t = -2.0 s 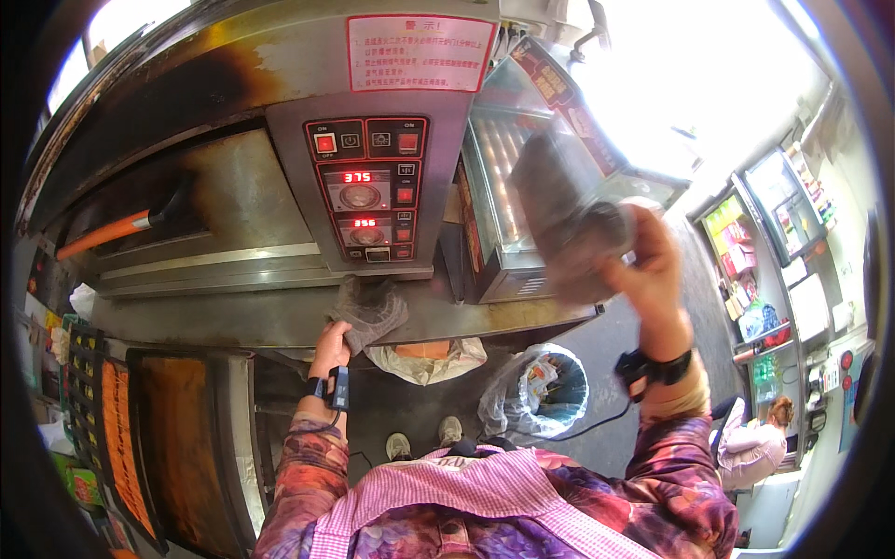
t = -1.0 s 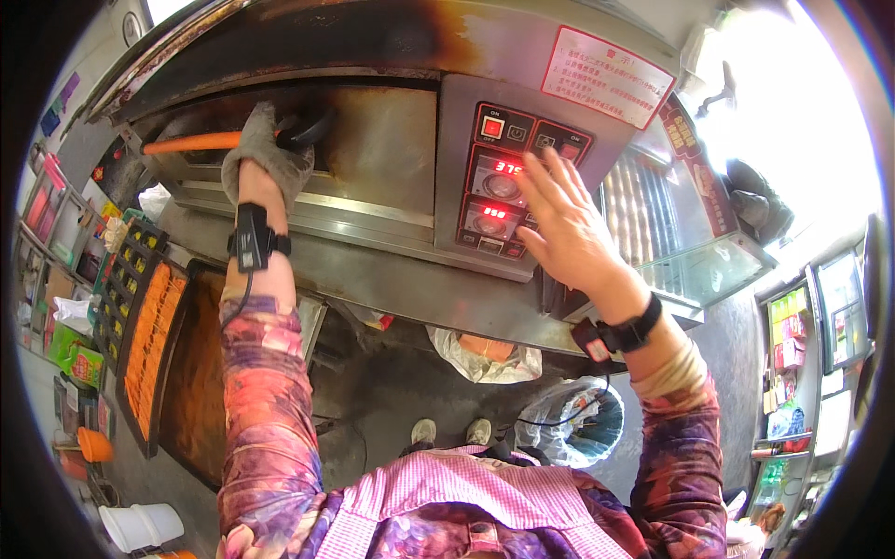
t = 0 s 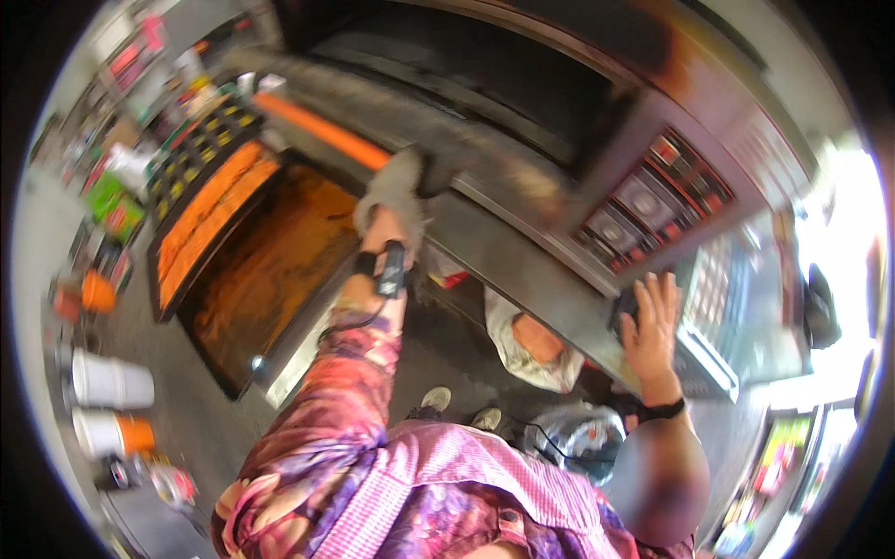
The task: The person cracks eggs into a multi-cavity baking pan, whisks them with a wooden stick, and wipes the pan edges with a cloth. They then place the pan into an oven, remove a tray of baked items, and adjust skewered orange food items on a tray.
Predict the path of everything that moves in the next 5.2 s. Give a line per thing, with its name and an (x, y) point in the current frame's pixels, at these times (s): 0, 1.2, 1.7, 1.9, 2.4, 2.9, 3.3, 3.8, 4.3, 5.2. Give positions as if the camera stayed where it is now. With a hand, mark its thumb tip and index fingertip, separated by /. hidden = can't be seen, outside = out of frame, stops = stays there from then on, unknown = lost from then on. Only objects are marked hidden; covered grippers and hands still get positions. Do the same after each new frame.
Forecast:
light grey oven mitt: (394, 196) (288, 461) (162, 489) (126, 448) (119, 297) (164, 227) (175, 223) (166, 227) (121, 232) (78, 275)
metal tongs: hidden hidden (539, 385) (477, 395) (328, 334) (178, 314) (149, 258) (155, 265) (163, 242) (141, 241)
black multi-cavity baking pan: (200, 151) (200, 151) (200, 151) (200, 151) (200, 151) (203, 167) (207, 169) (201, 171) (162, 187) (122, 225)
left hand: (425, 205)/(435, 208) (267, 432)/(275, 418) (148, 472)/(148, 456) (118, 437)/(119, 422) (118, 274)/(125, 272) (163, 221)/(170, 223) (170, 221)/(177, 222) (163, 221)/(170, 222) (122, 226)/(130, 226) (82, 261)/(91, 257)
right hand: (631, 315)/(641, 283) (596, 337)/(619, 327) (525, 384)/(518, 379) (467, 397)/(463, 392) (308, 368)/(338, 343) (159, 339)/(189, 331) (135, 290)/(151, 277) (144, 288)/(155, 283) (154, 259)/(162, 258) (131, 272)/(140, 261)

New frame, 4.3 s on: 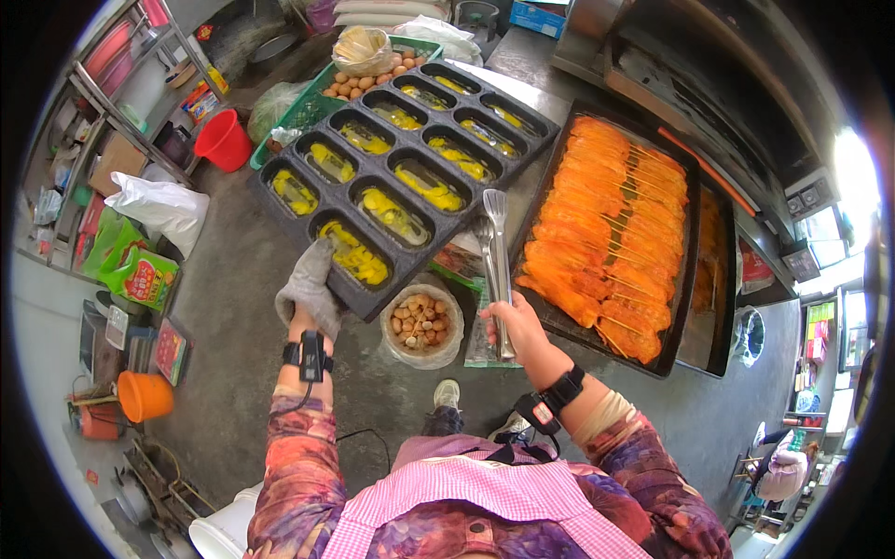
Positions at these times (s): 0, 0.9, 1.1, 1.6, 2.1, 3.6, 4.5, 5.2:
light grey oven mitt: (309, 286) (259, 456) (276, 490) (282, 552) (667, 519) (756, 194) (725, 98) (725, 241)
metal tongs: (496, 268) (493, 279) (543, 300) (648, 423) (791, 347) (791, 185) (805, 252) (815, 234)
black multi-cavity baking pan: (401, 170) (381, 268) (439, 293) (514, 417) (782, 323) (776, 140) (723, 79) (733, 88)
left hand: (315, 272)/(326, 265) (245, 414)/(256, 383) (254, 448)/(268, 405) (266, 543)/(284, 492) (711, 498)/(713, 428) (756, 203)/(756, 194) (730, 111)/(724, 97) (726, 220)/(715, 217)
right hand: (492, 306)/(493, 299) (499, 353)/(490, 321) (545, 383)/(532, 337) (609, 478)/(613, 446) (766, 393)/(764, 380) (794, 212)/(791, 209) (808, 279)/(805, 276) (825, 270)/(819, 253)

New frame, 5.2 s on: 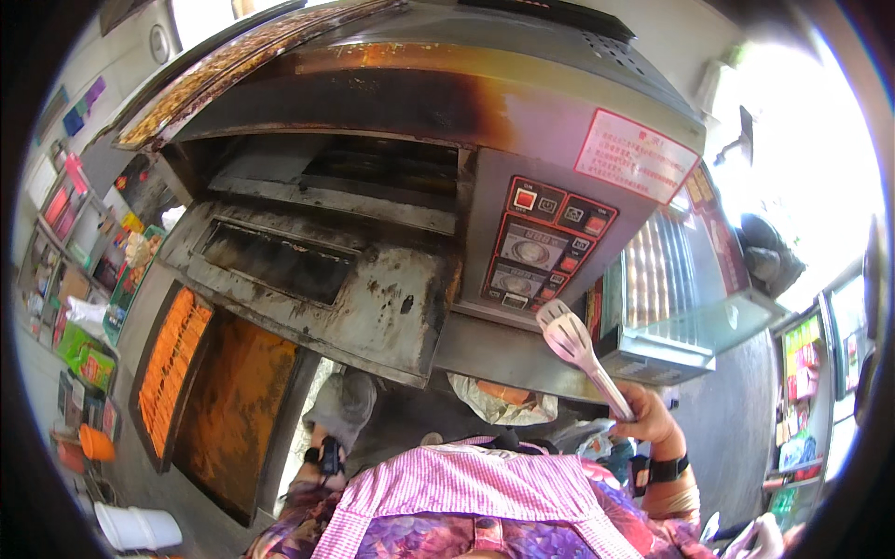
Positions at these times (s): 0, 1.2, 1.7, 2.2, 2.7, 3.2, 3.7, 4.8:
light grey oven mitt: (344, 402) (314, 210) (186, 231) (173, 201) (142, 203) (161, 148) (664, 197) (414, 383)
oven door with orange handle: (301, 284) (306, 199) (324, 204) stops
metal tongs: (587, 361) hidden (785, 165) (713, 235) (710, 282) (685, 319) (663, 362) (589, 350)
metal tray of baked food: (238, 67) (238, 67) (238, 67) (276, 59) (307, 56) (388, 52) (548, 77) (633, 85)
left hand: (329, 380)/(335, 374) (319, 166)/(339, 164) (207, 196)/(198, 182) (181, 162)/(199, 120) (184, 158)/(159, 135) (264, 141)/(196, 72) (714, 232)/(760, 189) (412, 340)/(434, 337)

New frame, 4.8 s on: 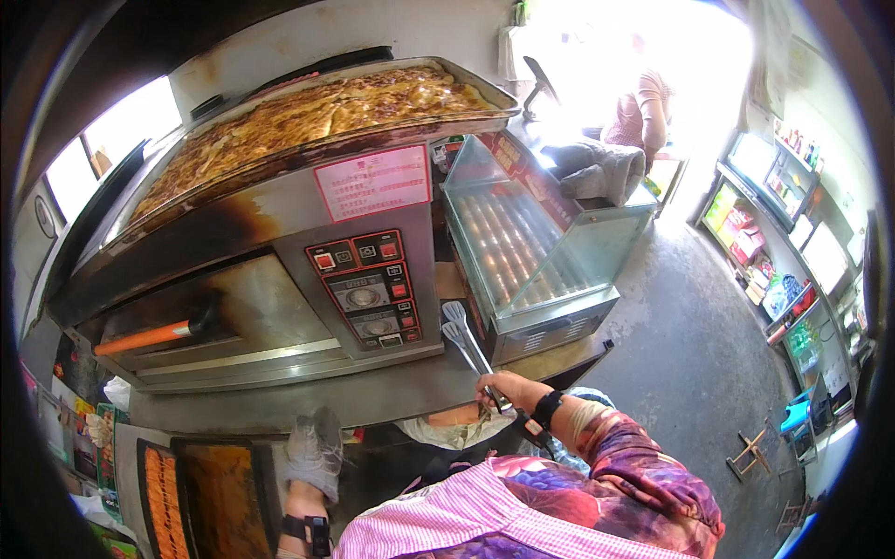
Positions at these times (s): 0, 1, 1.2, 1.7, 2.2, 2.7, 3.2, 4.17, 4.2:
light grey oven mitt: (316, 450) (367, 394) stops
left hand: (300, 416)/(320, 406) (325, 441)/(338, 437) (356, 499)/(371, 492) outside unknown
right hand: (477, 384)/(479, 393) (527, 393)/(530, 377) (523, 395)/(523, 382) (454, 443)/(444, 428) outside outside outside outside outside

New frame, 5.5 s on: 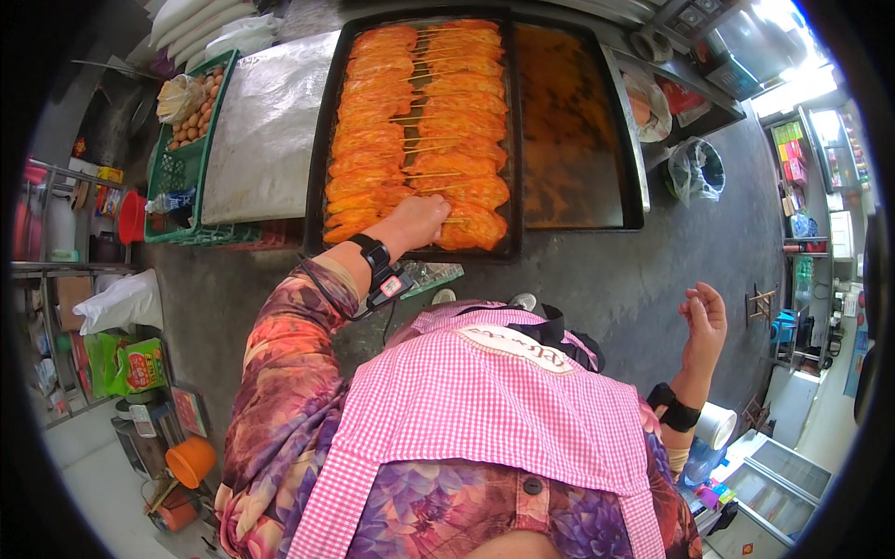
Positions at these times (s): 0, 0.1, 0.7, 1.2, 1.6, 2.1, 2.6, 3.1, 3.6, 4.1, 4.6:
orange marinated meat skewer: (350, 231) (350, 231) (350, 214) (340, 190) (373, 108) (381, 65) (393, 66) stops
left hand: (436, 227)/(437, 217) (434, 226)/(437, 216) (430, 190)/(430, 186) (363, 137)/(354, 134) (364, 73)/(365, 64) (440, 65)/(447, 61) (399, 109)/(400, 82) (237, 325)/(232, 314) (191, 320)/(190, 310) (155, 227)/(150, 220) (169, 183)/(165, 178)
right hand: (696, 299)/(699, 285) (697, 302)/(700, 288) (691, 300)/(693, 288) (688, 300)/(690, 289) (686, 305)/(688, 295) (666, 373)/(669, 365) (656, 357)/(660, 347) (616, 357)/(623, 344) (581, 368)/(603, 341) (402, 303)/(416, 273) (374, 316)/(392, 287)

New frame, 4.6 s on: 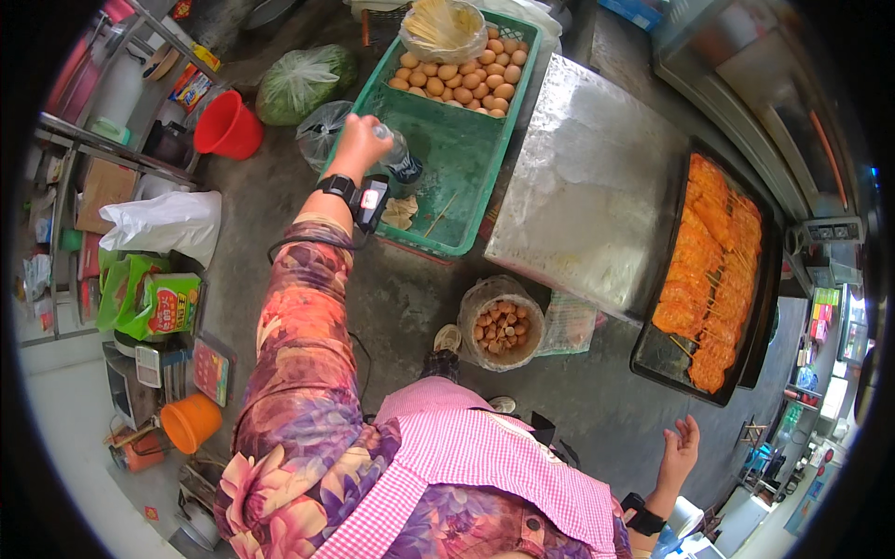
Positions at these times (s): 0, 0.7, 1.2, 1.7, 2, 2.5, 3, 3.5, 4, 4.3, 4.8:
orange marinated meat skewer: (708, 372) (708, 372) (708, 372) (708, 372) (708, 372) (708, 372) (708, 372) (708, 372) (709, 369) (715, 366) (726, 345)
plastic bottle with dark label: (396, 154) (381, 137) stops
metal scraper with wooden handle: (362, 189) (362, 190) (390, 178) (594, 340) (649, 414) (640, 487) (681, 472) (720, 418) (711, 396) (713, 399) (727, 376)
left hand: (387, 137)/(376, 124) (349, 185)/(347, 180) (354, 192)/(368, 203) (552, 378)/(568, 377) (602, 452)/(598, 449) (666, 476)/(665, 466) (573, 416)/(582, 405) (668, 354)/(669, 344) (672, 337)/(671, 333) (681, 332)/(680, 328) (681, 322)/(679, 317)
right hand: (672, 434)/(688, 417) (664, 433)/(677, 415) (653, 415)/(668, 395) (600, 415)/(608, 380) (632, 455)/(626, 437) (628, 515)/(631, 503) (667, 502)/(673, 486) (721, 443)/(726, 431) (704, 425)/(710, 413) (707, 435)/(716, 414) (715, 412)/(728, 393)

